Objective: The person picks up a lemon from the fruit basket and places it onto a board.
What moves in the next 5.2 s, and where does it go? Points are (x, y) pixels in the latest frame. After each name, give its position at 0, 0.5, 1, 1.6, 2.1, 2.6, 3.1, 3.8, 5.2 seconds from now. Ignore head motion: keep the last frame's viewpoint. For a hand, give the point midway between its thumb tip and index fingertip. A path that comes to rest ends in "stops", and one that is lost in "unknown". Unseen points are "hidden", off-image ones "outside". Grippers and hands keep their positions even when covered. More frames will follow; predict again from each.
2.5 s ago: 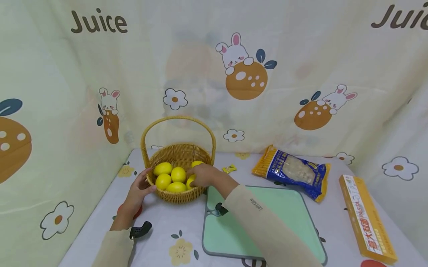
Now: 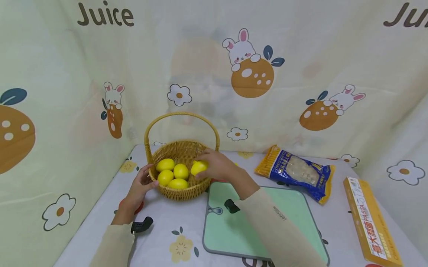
yellow lemon: (199, 168) (209, 170) (217, 176) (222, 182) (224, 184) stops
right hand: (203, 167) (212, 169) (220, 174) (225, 179) (226, 182) (227, 183) (227, 182) (227, 180) (191, 177)

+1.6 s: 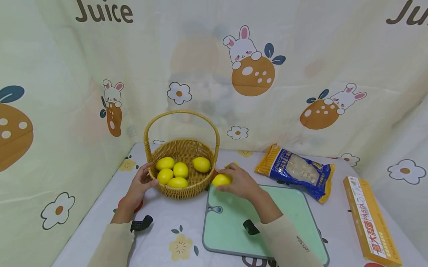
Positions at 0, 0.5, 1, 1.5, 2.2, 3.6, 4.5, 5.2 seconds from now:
right hand: (225, 178) (226, 181) (227, 182) (227, 181) (227, 179) (191, 176) (184, 180) (184, 179)

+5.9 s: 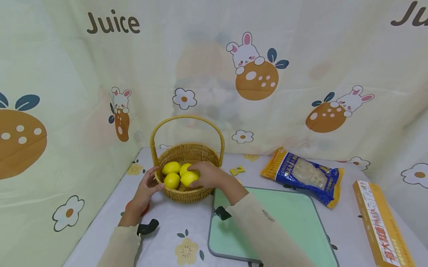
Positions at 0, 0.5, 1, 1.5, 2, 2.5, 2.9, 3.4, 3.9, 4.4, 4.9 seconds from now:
yellow lemon: (190, 179) (197, 175) (207, 174) (226, 179) (241, 183) (253, 185) (257, 190) stops
right hand: (197, 176) (203, 172) (213, 172) (230, 176) (245, 181) (256, 183) (261, 187) (264, 187) (263, 186) (260, 181) (241, 175)

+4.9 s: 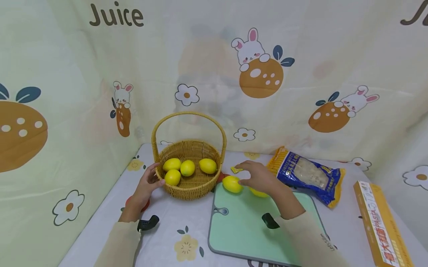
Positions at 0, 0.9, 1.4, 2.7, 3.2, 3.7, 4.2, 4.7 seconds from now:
yellow lemon: (173, 177) (173, 177) (173, 177) (173, 178) (173, 180) (174, 180) (183, 178) (192, 175)
right hand: (242, 174) (203, 172) (187, 173) (180, 176) (182, 176) (182, 176) (191, 176) (200, 173)

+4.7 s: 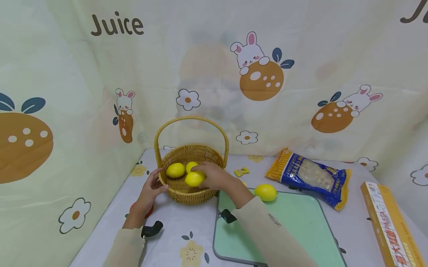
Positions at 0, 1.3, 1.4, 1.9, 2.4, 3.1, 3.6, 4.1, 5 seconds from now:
yellow lemon: (195, 179) (228, 173) (232, 174) (249, 175) (266, 179) (284, 185) (296, 191) (297, 192) (296, 196)
right hand: (203, 177) (235, 172) (238, 172) (255, 174) (272, 178) (289, 183) (300, 189) (301, 191) (300, 194)

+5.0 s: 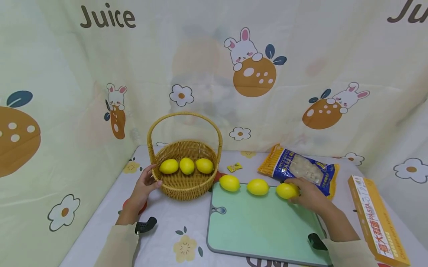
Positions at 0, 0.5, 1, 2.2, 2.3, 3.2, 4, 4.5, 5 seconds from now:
yellow lemon: (204, 166) (204, 166) (204, 166) (204, 166) (204, 166) (200, 165) (197, 172) (195, 172) (197, 168)
right hand: (291, 188) (291, 187) (287, 180) (214, 165) (210, 165) (203, 163) (203, 169) (202, 168) (204, 165)

